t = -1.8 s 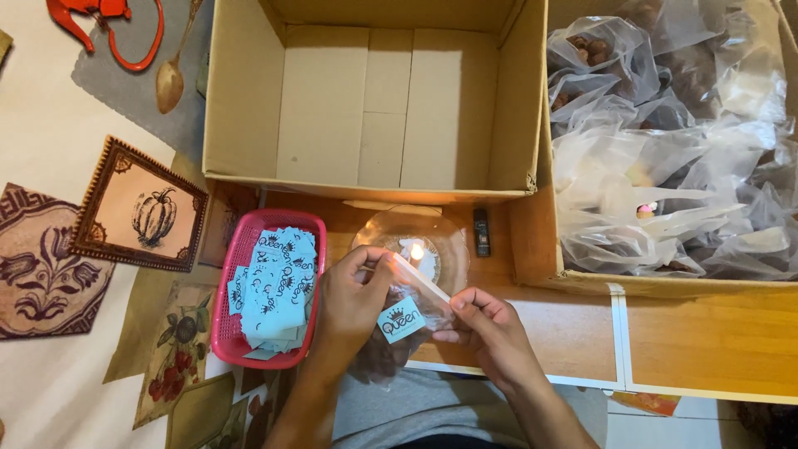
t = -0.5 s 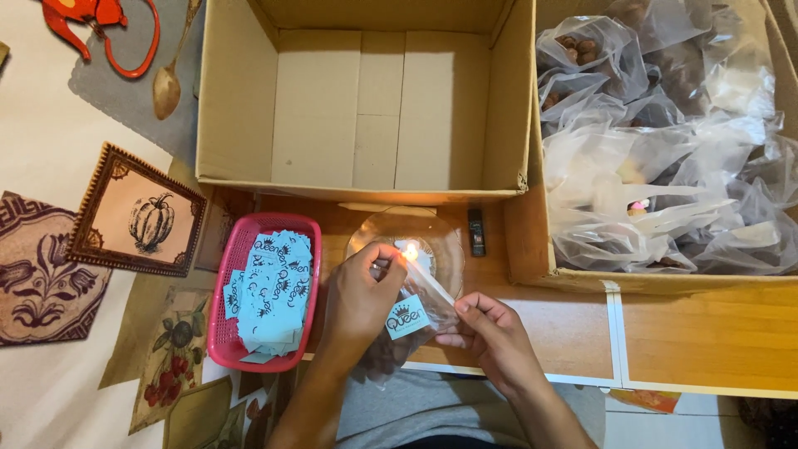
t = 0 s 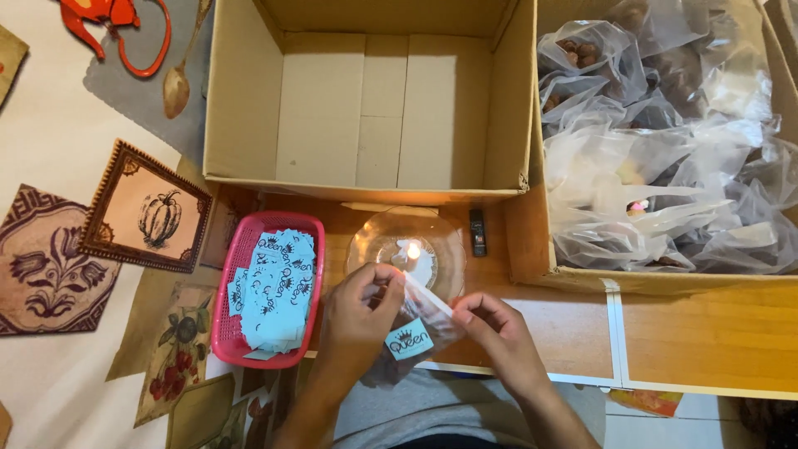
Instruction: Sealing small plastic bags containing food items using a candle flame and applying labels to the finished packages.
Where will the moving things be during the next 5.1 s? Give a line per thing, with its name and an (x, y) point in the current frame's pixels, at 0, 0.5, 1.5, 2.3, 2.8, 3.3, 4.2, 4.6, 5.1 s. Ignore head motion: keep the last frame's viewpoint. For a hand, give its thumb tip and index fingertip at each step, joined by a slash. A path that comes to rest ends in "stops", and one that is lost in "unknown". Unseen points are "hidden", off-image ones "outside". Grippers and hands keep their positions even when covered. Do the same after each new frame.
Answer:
clear plastic bag of brown snacks with a blue Queen label: (407, 337) (414, 360) (410, 390) (422, 392) (435, 372) (438, 348) (445, 301) (440, 296) (436, 303)
left hand: (399, 279)/(402, 291) (414, 339)/(418, 336) (391, 378)/(390, 382) (409, 383)/(410, 377) (396, 365)/(394, 370) (387, 322)/(388, 329) (391, 296)/(400, 303) (388, 289)/(394, 296) (383, 301)/(387, 310)
right hand: (458, 312)/(454, 322) (427, 341)/(427, 343) (436, 376)/(445, 361) (438, 387)/(442, 371) (471, 350)/(472, 351) (454, 286)/(456, 293) (442, 240)/(439, 258) (434, 232)/(433, 252) (426, 242)/(425, 263)

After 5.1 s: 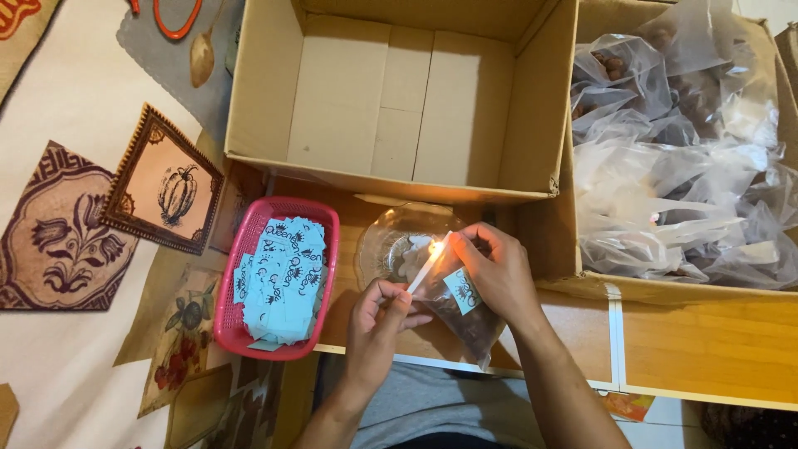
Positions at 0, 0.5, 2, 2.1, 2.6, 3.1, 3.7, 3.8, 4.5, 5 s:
clear plastic bag of brown snacks with a blue Queen label: (463, 301) (458, 309) (435, 354) (435, 355) (437, 362) (442, 366) (422, 340) (416, 330) (403, 302) (409, 305)
left hand: (408, 295)/(410, 305) (402, 308)/(406, 318) (414, 340)/(425, 327) (413, 341)/(422, 329) (408, 358)/(420, 349) (415, 353)/(428, 343) (396, 296)/(404, 297) (394, 271)/(398, 273) (387, 232)/(392, 238) (397, 233)/(402, 240)
right hand: (455, 239)/(452, 260) (451, 249)/(442, 276) (459, 333)/(457, 329) (464, 338)/(461, 333) (464, 370)/(458, 318) (476, 353)/(465, 347) (464, 296)/(466, 308) (452, 278)/(449, 284) (452, 255)/(450, 267) (460, 258)/(458, 270)

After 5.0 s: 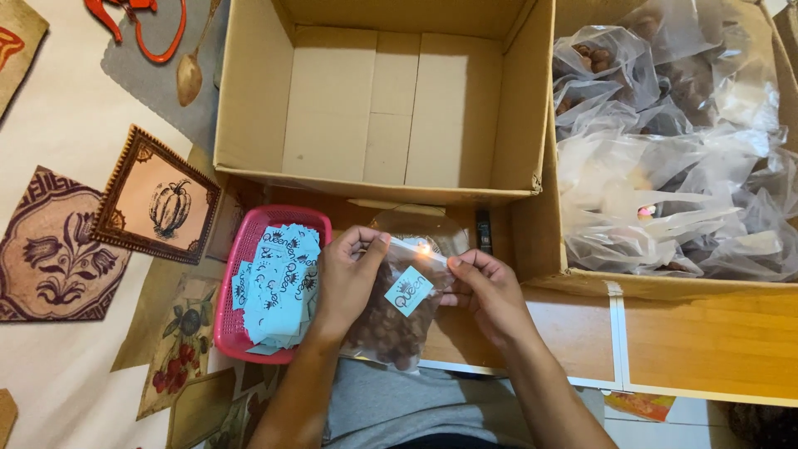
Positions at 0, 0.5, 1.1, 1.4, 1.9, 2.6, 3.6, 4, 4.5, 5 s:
clear plastic bag of brown snacks with a blue Queen label: (399, 307) (407, 309) (416, 314) (422, 319) (432, 353) (420, 371) (425, 371) (420, 360) (411, 348) (416, 315)
left hand: (384, 236)/(390, 243) (391, 240)/(397, 248) (403, 244)/(405, 254) (406, 254)/(407, 261) (404, 323)/(409, 326) (389, 355)/(398, 350) (421, 354)/(427, 352) (403, 335)/(410, 332) (367, 290)/(385, 267) (417, 307)/(406, 256)
right hand: (449, 259)/(449, 270) (458, 262)/(457, 274) (468, 269)/(467, 280) (472, 276)/(471, 285) (457, 333)/(456, 330) (433, 363)/(432, 336) (436, 355)/(429, 352) (448, 349)/(442, 343) (445, 297)/(440, 302) (452, 270)/(447, 280)

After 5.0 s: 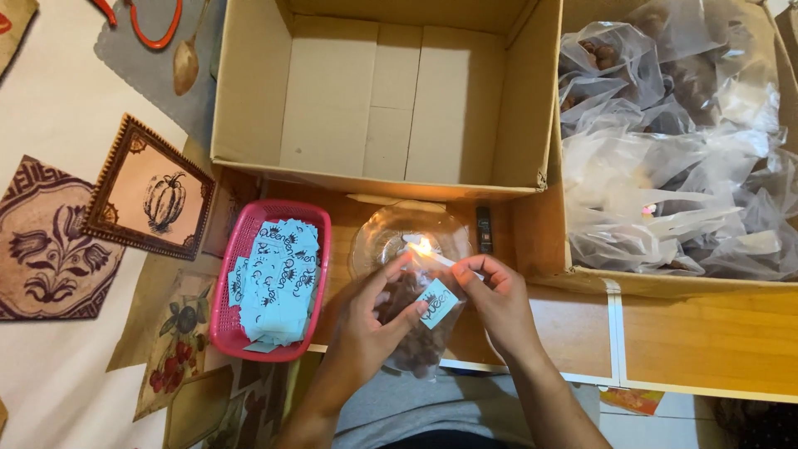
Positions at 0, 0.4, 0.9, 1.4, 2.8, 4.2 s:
clear plastic bag of brown snacks with a blue Queen label: (421, 312) (430, 316) (425, 313) (461, 359) (507, 398) (426, 312)
left hand: (424, 304)/(411, 253) (436, 309)/(426, 260) (430, 307)/(417, 254) (469, 384)/(466, 322) (508, 414)/(508, 360) (414, 261)/(456, 214)
right hand: (457, 266)/(452, 276) (469, 271)/(465, 282) (463, 269)/(458, 278) (485, 332)/(485, 328) (532, 373)/(526, 368) (515, 262)/(463, 268)

